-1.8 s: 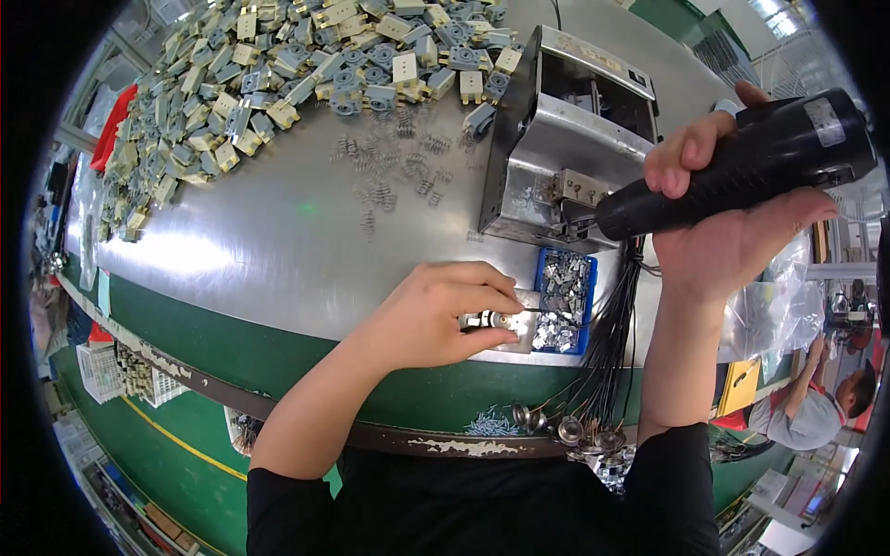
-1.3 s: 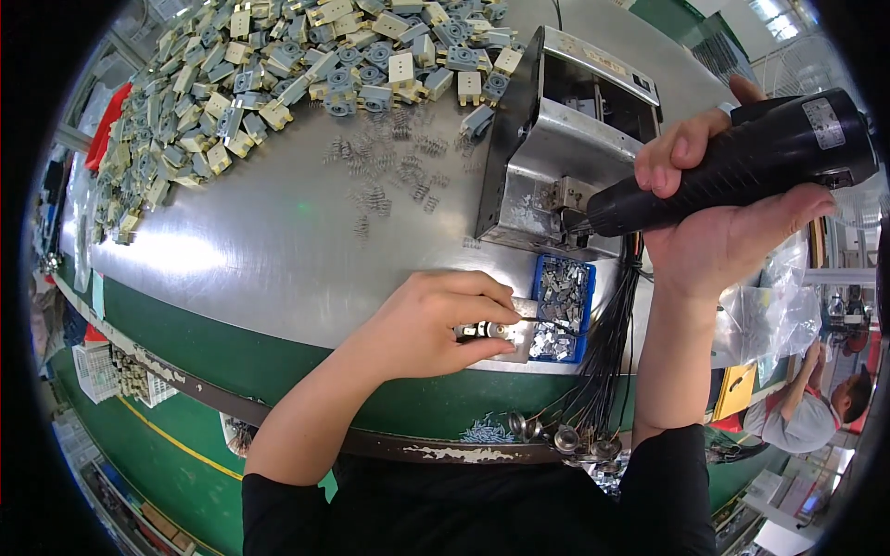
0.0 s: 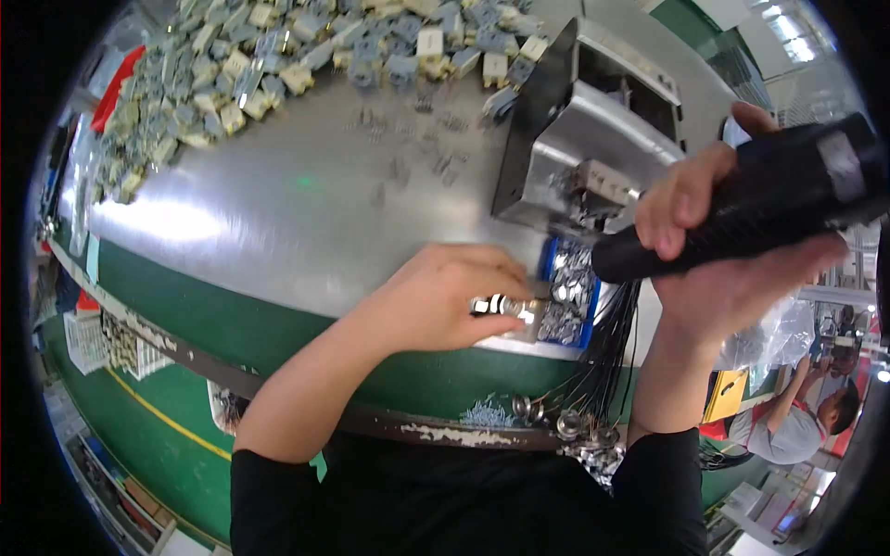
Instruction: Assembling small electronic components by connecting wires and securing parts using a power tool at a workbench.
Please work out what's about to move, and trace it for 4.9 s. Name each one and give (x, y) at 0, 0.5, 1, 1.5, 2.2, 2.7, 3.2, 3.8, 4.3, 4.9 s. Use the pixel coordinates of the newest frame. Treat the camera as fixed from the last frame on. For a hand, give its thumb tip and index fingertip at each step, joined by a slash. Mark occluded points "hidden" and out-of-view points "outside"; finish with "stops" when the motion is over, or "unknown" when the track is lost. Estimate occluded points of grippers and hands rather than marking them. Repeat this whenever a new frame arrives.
black electric screwdriver: (744, 202) (697, 274) (691, 302) (688, 319) (752, 167) (736, 161) (724, 226) (684, 243) (680, 290) (686, 265)
assembled thermostat with metal cap and wire: (501, 306) (485, 310) (480, 310) (481, 314) (508, 308) (518, 304) (509, 308) (474, 315) stops
right hand: (855, 268)/(712, 82) (800, 386)/(679, 132) (753, 443)/(671, 213) (713, 471)/(659, 252) (848, 230)/(744, 88) (841, 243)/(733, 94) (873, 341)/(683, 104) (791, 353)/(619, 109) (737, 441)/(618, 219) (779, 396)/(619, 118)

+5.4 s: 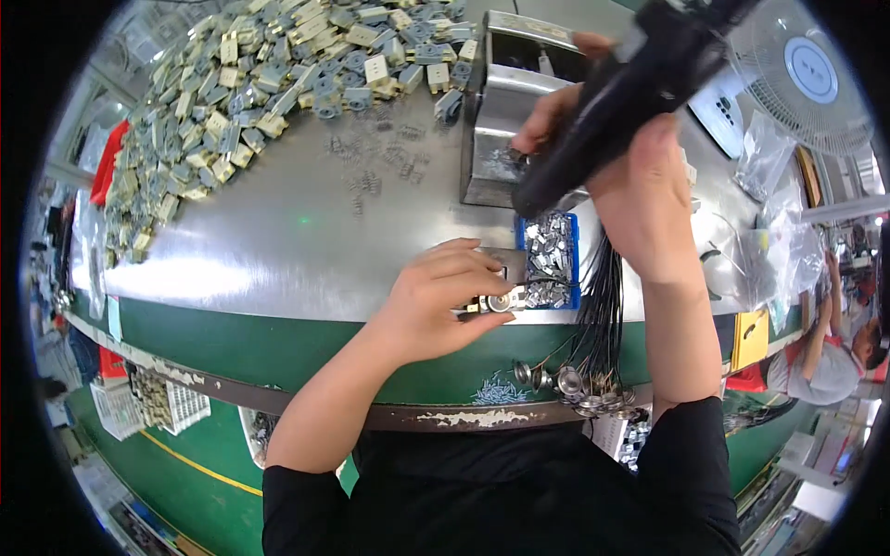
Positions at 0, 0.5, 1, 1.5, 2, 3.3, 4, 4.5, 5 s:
black electric screwdriver: (619, 104) (671, 134) stops
assembled thermostat with metal cap and wire: (492, 300) (502, 302) (517, 315) (672, 146) hidden (682, 153) stops
round metal capsule with black wire: hidden hidden hidden hidden hidden (590, 381) (613, 394) (589, 400) (609, 351)
left hand: (501, 313)/(503, 288) (503, 312)/(495, 287) (525, 332)/(500, 310) (545, 411)/(567, 365) (542, 403)/(551, 374) (581, 410)/(590, 368) (593, 428)/(605, 384) (574, 420)/(569, 378) (560, 428)/(557, 374)
right hand: (681, 122)/(570, 44) (532, 324)/(523, 276) (538, 322)/(532, 287) (687, 128)/(686, 145) (607, 261)/(624, 274) (600, 311)/(609, 282) (614, 301)/(624, 272) (620, 301)/(621, 271) (653, 269)/(650, 252)

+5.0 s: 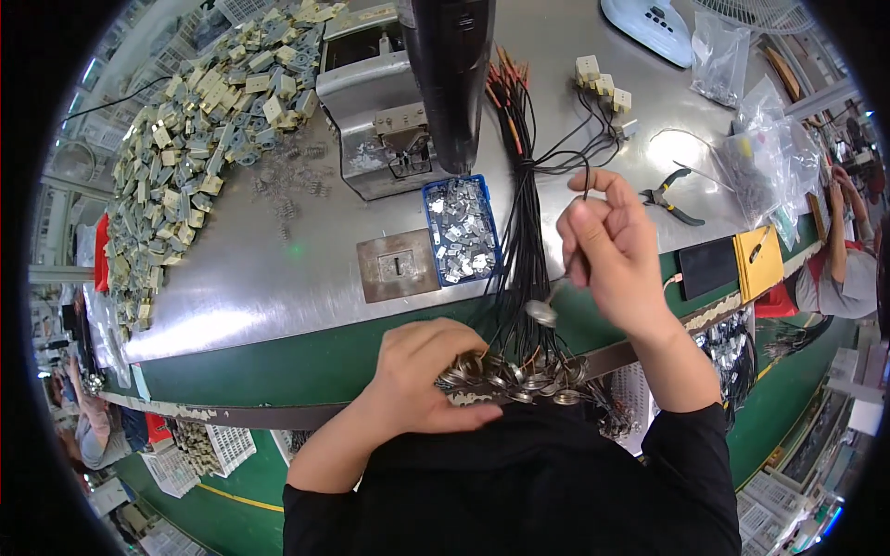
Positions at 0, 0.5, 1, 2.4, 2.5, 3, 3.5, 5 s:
round metal capsule with black wire: (541, 313) (445, 355) (353, 305) (385, 303) (386, 296) (363, 262) (391, 291) (395, 279)
left hand: (504, 405)/(484, 348) (454, 376)/(452, 342) (363, 315)/(358, 299) (408, 318)/(373, 301) (400, 313)/(376, 292) (363, 264)/(350, 250) (378, 292)/(404, 293) (370, 278)/(403, 268)
right hand: (567, 206)/(567, 188) (484, 252)/(502, 242) (411, 297)/(403, 287) (401, 289)/(402, 281) (400, 286)/(397, 275) (405, 281)/(373, 245) (427, 299)/(391, 276) (426, 290)/(394, 252)

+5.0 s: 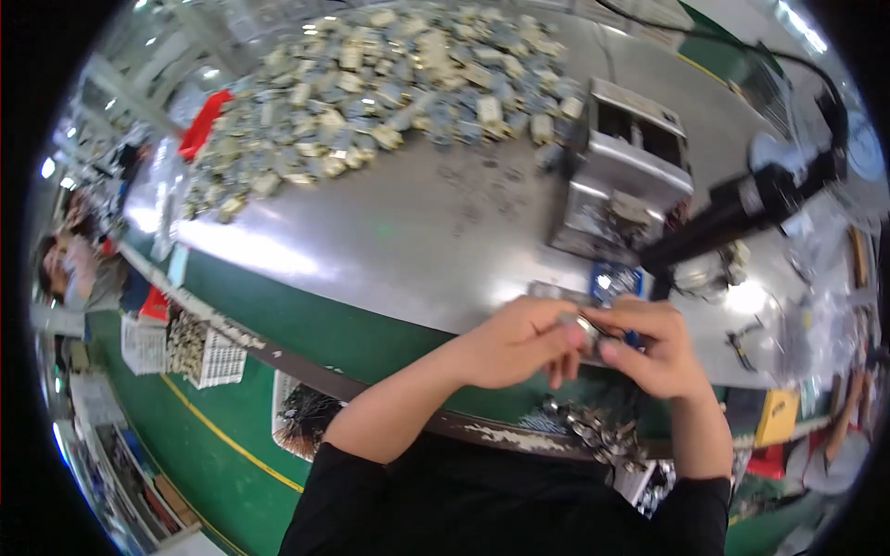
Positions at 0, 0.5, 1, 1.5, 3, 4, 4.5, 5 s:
round metal capsule with black wire: (581, 331) (608, 350) (575, 347) (652, 327) (655, 367) (604, 354) (624, 303) (604, 305)
cream and grey thermostat housing: hidden hidden (366, 222) (451, 268) (567, 313) (567, 317) (556, 314) (555, 315)
left hand: (572, 323)/(587, 325) (376, 174)/(367, 150) (381, 228)/(370, 213) (450, 276)/(449, 239) (559, 315)/(567, 296) (555, 309)/(569, 294) (563, 328)/(570, 308) (562, 335)/(567, 312)
right hand: (601, 351)/(587, 310) (627, 339)/(629, 318) (629, 332)/(631, 324) (650, 322)/(654, 316) (647, 324)/(659, 323) (634, 365)/(628, 359) (645, 319)/(623, 313) (625, 317)/(605, 309)

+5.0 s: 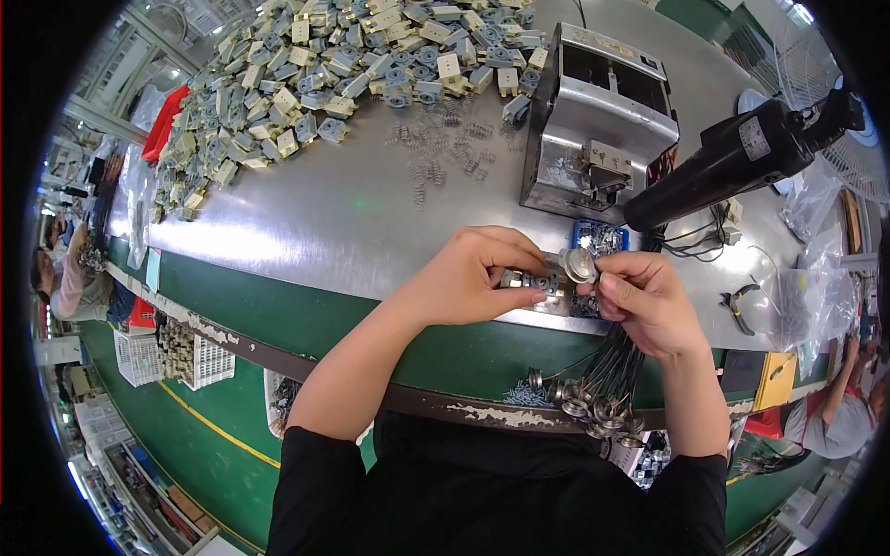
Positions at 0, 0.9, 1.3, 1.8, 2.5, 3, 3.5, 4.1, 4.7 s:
black electric screwdriver: (719, 167) (719, 167) (719, 167) (719, 167) (719, 167) (719, 167) (719, 167) (713, 128) (718, 102)
round metal capsule with black wire: (578, 265) (543, 278) (539, 280) (540, 279) (544, 279) (543, 279) stops
right hand: (604, 278)/(581, 270) (573, 280)/(575, 274) (571, 289)/(572, 283) (581, 277)/(580, 271) (575, 270)/(570, 262) (567, 274)/(568, 248) (571, 273)/(585, 254) (795, 145)/(680, 65) (803, 122)/(689, 46)

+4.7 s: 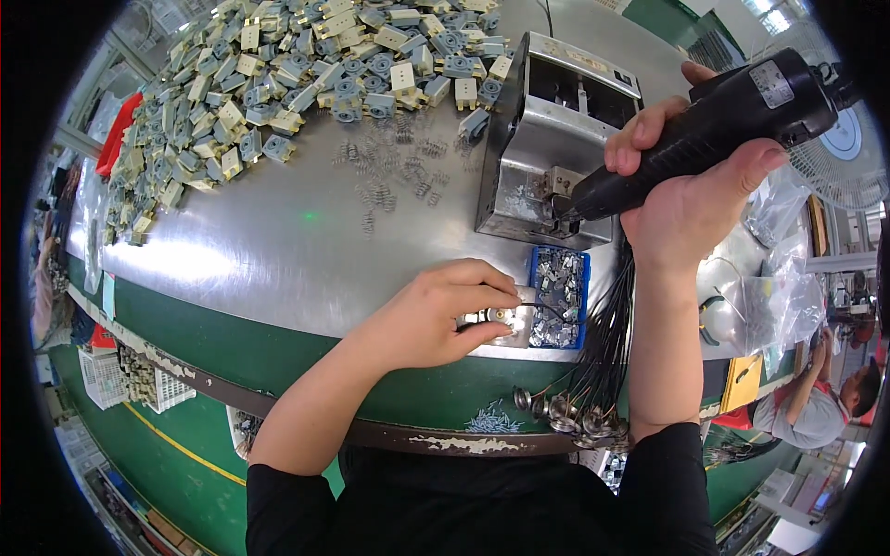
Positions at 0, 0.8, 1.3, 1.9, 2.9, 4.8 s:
black electric screwdriver: (706, 136) (663, 253) (652, 273) (689, 265) (715, 159) (708, 150)
right hand: (804, 174)/(676, 68) (770, 327)/(605, 141) (727, 364)/(575, 213) (786, 354)/(638, 143) (809, 205)/(687, 77) (796, 193)/(687, 75)

